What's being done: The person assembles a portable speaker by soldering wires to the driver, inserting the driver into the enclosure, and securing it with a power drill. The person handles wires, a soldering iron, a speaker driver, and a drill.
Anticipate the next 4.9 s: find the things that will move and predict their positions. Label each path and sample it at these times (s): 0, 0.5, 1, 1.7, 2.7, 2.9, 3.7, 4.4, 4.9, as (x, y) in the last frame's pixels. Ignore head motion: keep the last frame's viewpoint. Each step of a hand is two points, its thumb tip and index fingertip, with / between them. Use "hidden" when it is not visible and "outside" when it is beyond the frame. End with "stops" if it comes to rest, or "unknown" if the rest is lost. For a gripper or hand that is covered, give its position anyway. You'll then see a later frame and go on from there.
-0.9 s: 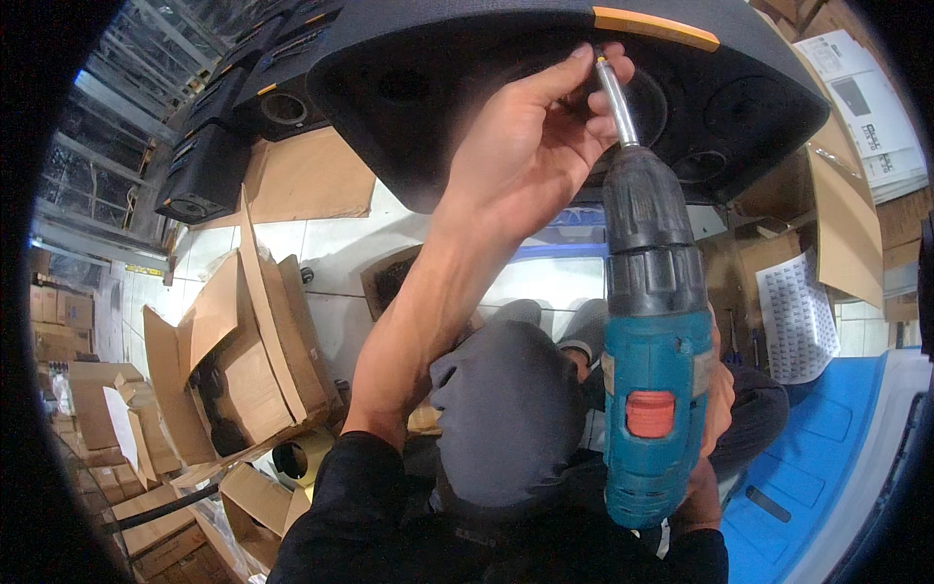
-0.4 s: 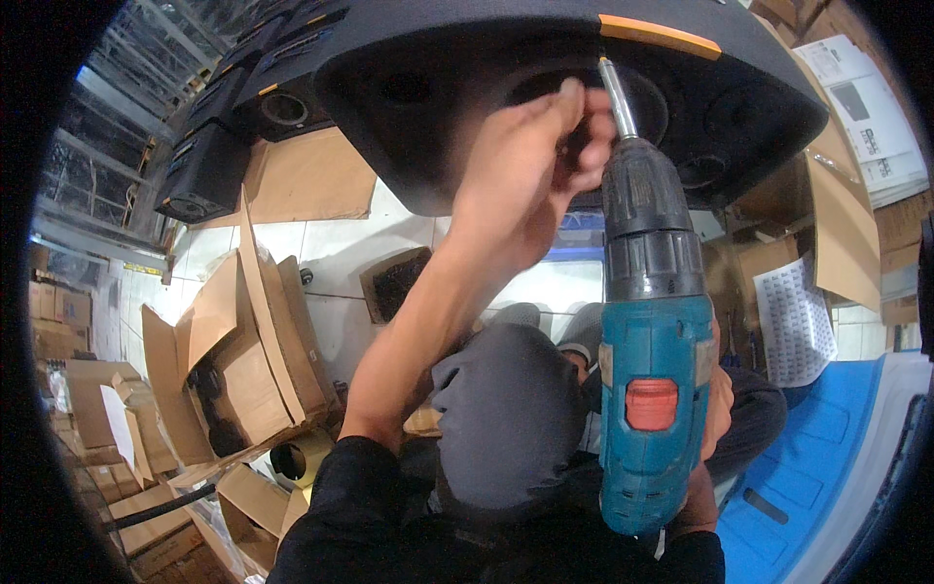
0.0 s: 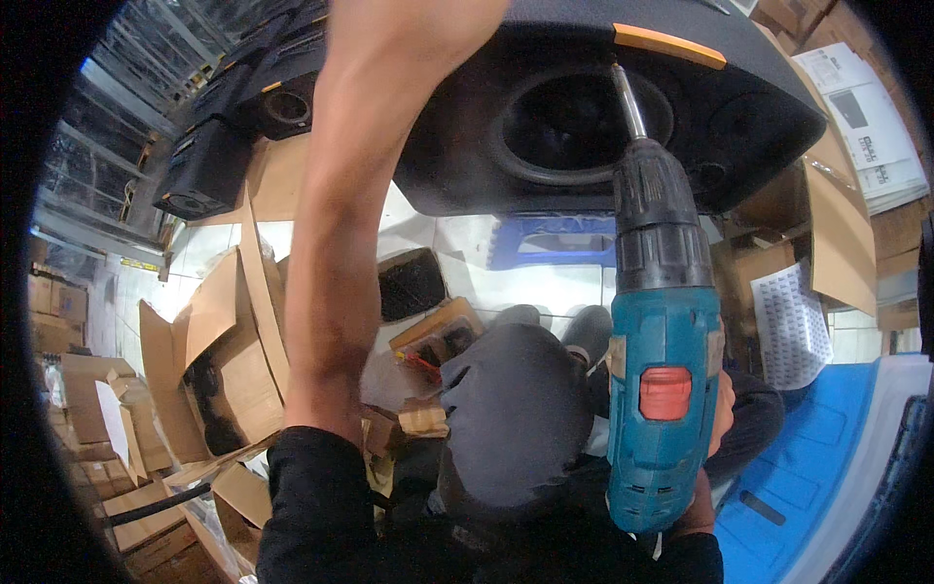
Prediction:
teal cordless drill: (664, 310) (677, 316) (667, 304) (675, 288) (667, 400) (642, 404) (639, 412) (629, 411) (636, 413)
left hand: outside outside outside outside (545, 186)/(566, 187) (542, 206)/(560, 197) (573, 195)/(590, 195) (582, 200)/(594, 224) (585, 196)/(599, 221)
right hand: (630, 372)/(676, 296) (634, 374)/(666, 303) (639, 356)/(662, 292) (653, 343)/(675, 296) (646, 415)/(662, 426) (629, 413)/(643, 423) (641, 423)/(657, 399) (615, 431)/(637, 408) (638, 423)/(652, 392)

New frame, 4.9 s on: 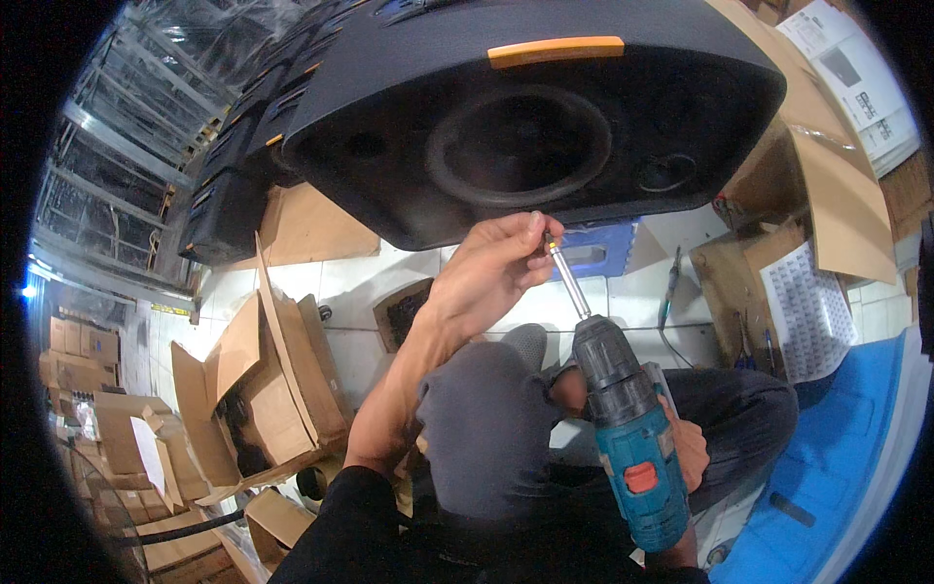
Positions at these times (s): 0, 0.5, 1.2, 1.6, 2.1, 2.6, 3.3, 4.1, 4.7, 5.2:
teal cordless drill: (630, 423) (662, 361) (664, 324) (667, 310) (682, 308) (674, 297) (668, 286) (627, 427) (604, 427) (607, 424)
small black screw: (549, 235) (611, 129) (604, 104) (601, 101) (605, 95) (607, 95) (602, 94) hidden hidden hidden
left hand: (534, 214)/(554, 237) (598, 123)/(631, 140) (592, 100)/(620, 111) (540, 88)/(495, 52) (449, 83)/(453, 44) (461, 80)/(461, 44) (449, 89)/(456, 45) (501, 289)/(514, 283) (525, 262)/(536, 274) (527, 267)/(538, 265)
right hand: (636, 434)/(644, 401) (652, 393)/(700, 337) (677, 364)/(706, 302) (672, 356)/(707, 299) (653, 365)/(687, 332) (659, 352)/(694, 303) (676, 330)/(707, 270) (637, 453)/(655, 407) (621, 444)/(630, 405) (621, 439)/(629, 407)

